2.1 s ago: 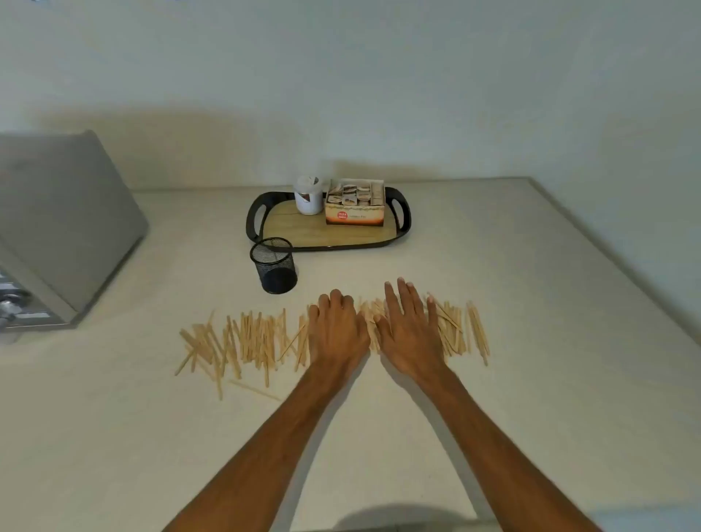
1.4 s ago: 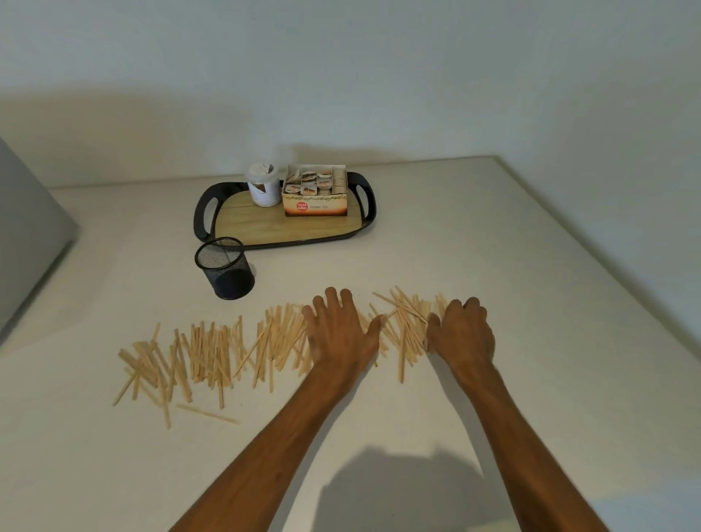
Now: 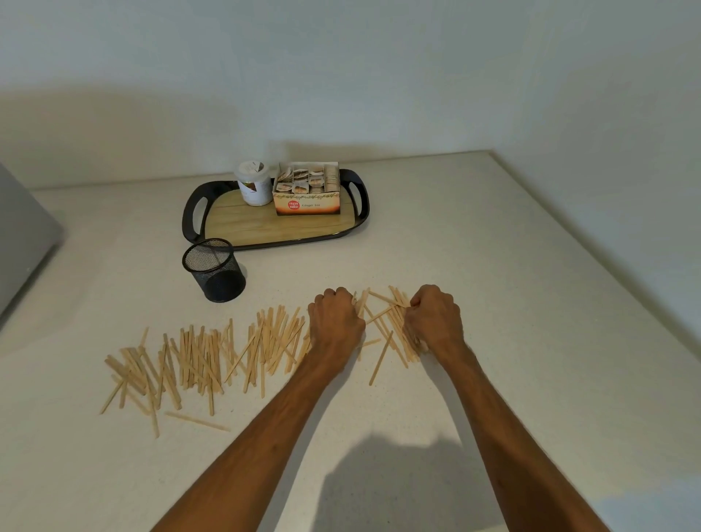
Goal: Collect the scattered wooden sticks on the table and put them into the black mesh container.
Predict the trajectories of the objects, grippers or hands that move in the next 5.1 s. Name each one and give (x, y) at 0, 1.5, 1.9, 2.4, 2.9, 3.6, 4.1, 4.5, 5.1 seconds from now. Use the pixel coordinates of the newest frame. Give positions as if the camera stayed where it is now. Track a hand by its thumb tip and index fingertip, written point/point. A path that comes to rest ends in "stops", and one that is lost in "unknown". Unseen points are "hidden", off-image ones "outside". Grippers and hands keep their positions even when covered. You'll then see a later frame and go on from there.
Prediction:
bunch of wooden sticks: (357, 309) (294, 271) (192, 229) (179, 226) (201, 258) hidden hidden hidden hidden
bunch of wooden sticks: (407, 318) (353, 254) (246, 208) (202, 211) (209, 255) hidden hidden hidden hidden
bunch of wooden sticks: hidden hidden hidden hidden hidden (407, 325) (407, 325) (406, 327) (397, 313)
left hand: (348, 310)/(347, 306) (289, 254)/(293, 247) (183, 209)/(186, 203) (166, 207)/(170, 202) (173, 219)/(179, 215) (292, 271)/(299, 260) (347, 311)/(308, 303) (371, 318)/(328, 310) (355, 312)/(332, 301)
right hand: (414, 309)/(418, 310) (351, 249)/(345, 251) (247, 210)/(242, 209) (205, 210)/(199, 212) (221, 228)/(212, 220) (334, 274)/(320, 270) (440, 300)/(438, 305) (419, 302)/(426, 313) (400, 318)/(409, 313)

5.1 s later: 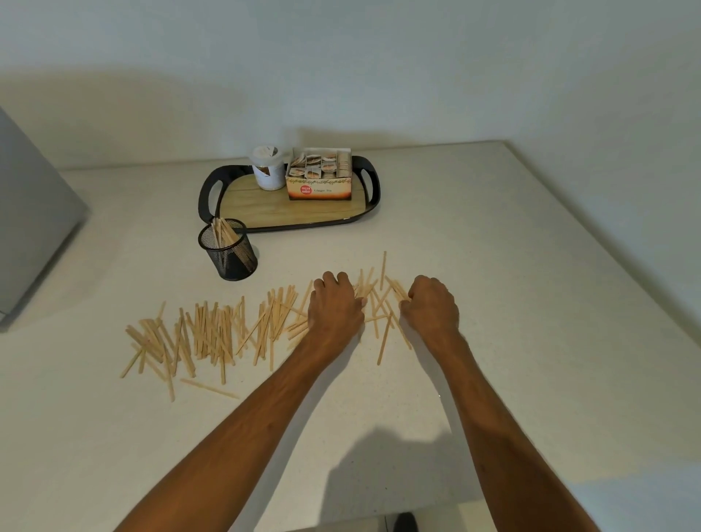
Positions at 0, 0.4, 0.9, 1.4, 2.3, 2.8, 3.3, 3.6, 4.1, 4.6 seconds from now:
bunch of wooden sticks: (360, 291) (364, 290) (359, 282) (347, 263) (330, 247) (242, 220) (193, 201) (207, 220) (214, 236) hidden
bunch of wooden sticks: (403, 295) (404, 295) (407, 300) (403, 271) (388, 258) (299, 226) (217, 187) (223, 211) (222, 233) hidden
left hand: (362, 294)/(340, 283) (352, 302)/(349, 288) (348, 290)/(350, 284) (348, 261)/(349, 255) (338, 242)/(335, 229) (246, 215)/(243, 205) (192, 190)/(189, 181) (207, 212)/(203, 203) (185, 205)/(190, 201) (291, 284)/(287, 278)
right hand: (406, 301)/(415, 298) (409, 302)/(412, 302) (414, 290)/(413, 294) (405, 270)/(407, 266) (387, 250)/(386, 246) (299, 222)/(296, 220) (218, 185)/(216, 181) (222, 204)/(220, 200) (247, 211)/(237, 205) (335, 248)/(323, 247)

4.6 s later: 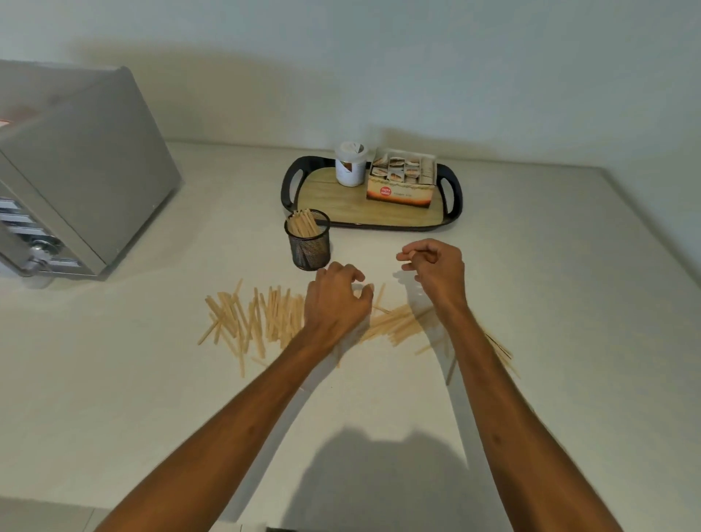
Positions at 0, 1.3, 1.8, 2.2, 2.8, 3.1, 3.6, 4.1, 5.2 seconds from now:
bunch of wooden sticks: hidden (413, 311) (416, 305) (422, 274) (397, 255) (361, 238) (286, 175) (286, 193) (298, 225)
bunch of wooden sticks: (495, 349) (445, 316) (452, 315) (461, 304) (458, 267) (433, 246) (351, 187) (313, 192) (303, 224)
left hand: (368, 284)/(362, 277) (408, 317)/(404, 304) (407, 306)/(404, 302) (414, 279)/(415, 279) (400, 261)/(400, 258) (364, 235)/(361, 234) (283, 161)/(282, 163) (285, 178)/(282, 182) (222, 260)/(229, 245)
right hand: (417, 256)/(405, 253) (452, 328)/(463, 327) (467, 327)/(466, 332) (462, 305)/(463, 306) (462, 264)/(459, 257) (433, 243)/(432, 236) (348, 185)/(345, 178) (310, 187)/(303, 184) (378, 239)/(371, 236)

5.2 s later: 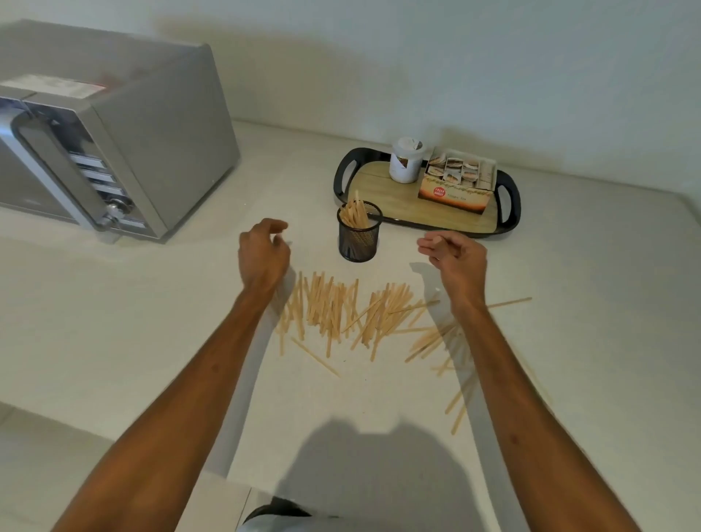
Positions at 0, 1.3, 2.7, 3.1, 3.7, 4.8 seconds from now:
bunch of wooden sticks: (386, 313) (412, 306) (417, 303) (420, 297) (422, 262) (399, 223)
bunch of wooden sticks: (438, 340) (454, 329) (448, 307) (459, 318) (469, 295) (461, 230)
left hand: (277, 239)/(286, 226) (415, 307)/(393, 286) (409, 312)/(404, 285) (400, 301)/(406, 291) (415, 265)/(422, 264) (401, 202)/(400, 207)
right hand: (435, 240)/(428, 236) (464, 314)/(488, 321) (446, 320)/(462, 314) (468, 316)/(464, 310) (477, 276)/(463, 274) (463, 221)/(457, 222)

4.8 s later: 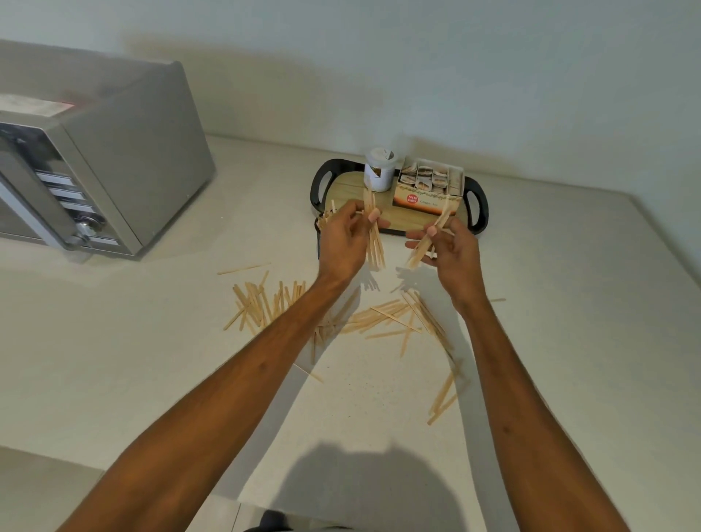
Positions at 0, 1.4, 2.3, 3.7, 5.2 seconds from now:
bunch of wooden sticks: (372, 230) (335, 222) hidden hidden hidden
bunch of wooden sticks: (432, 235) (342, 223) hidden hidden hidden
bunch of wooden sticks: (370, 318) (370, 318) (370, 318) (396, 313) (401, 317)
left hand: (373, 210)/(373, 215) (316, 193)/(324, 187) (312, 281)/(318, 273) (414, 339)/(392, 290) (397, 321)/(384, 304)
right hand: (432, 226)/(428, 228) (366, 198)/(358, 195) (487, 312)/(476, 302) (438, 321)/(444, 319) (437, 329)/(447, 323)

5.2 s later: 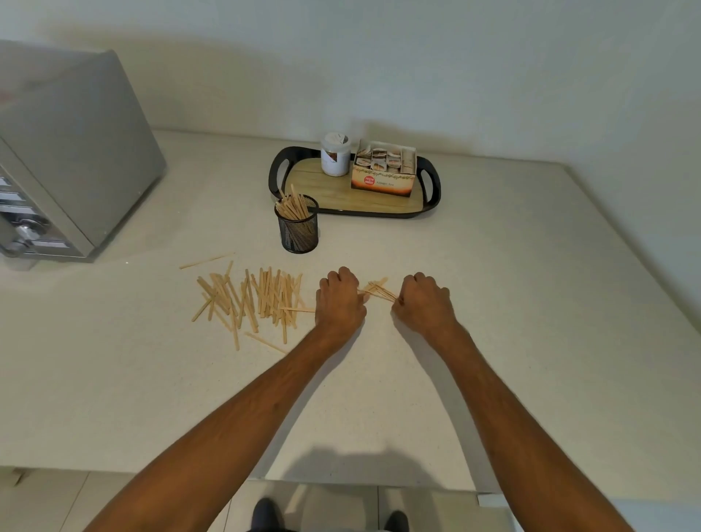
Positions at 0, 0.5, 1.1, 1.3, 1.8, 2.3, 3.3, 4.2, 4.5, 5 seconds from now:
bunch of wooden sticks: (367, 291) (369, 290) (358, 260) (346, 236) (304, 212) (276, 161) (283, 184) (293, 207) hidden hidden
bunch of wooden sticks: (391, 296) (395, 289) (412, 257) (417, 247) (385, 219) (327, 156) (308, 180) (301, 205) hidden hidden
left hand: (363, 295)/(350, 281) (353, 304)/(348, 282) (347, 269)/(352, 274) (341, 246)/(347, 251) (306, 211)/(307, 216) (273, 147)/(274, 163) (288, 180)/(287, 191) (271, 207)/(250, 185) (252, 260)/(211, 242) (245, 296)/(214, 302)
right hand: (401, 298)/(409, 292) (407, 294)/(409, 292) (414, 266)/(403, 266) (415, 250)/(405, 251) (381, 216)/(376, 223) (324, 149)/(323, 149) (307, 175)/(308, 180) (334, 208)/(327, 204) (381, 264)/(375, 262) (400, 303)/(402, 297)

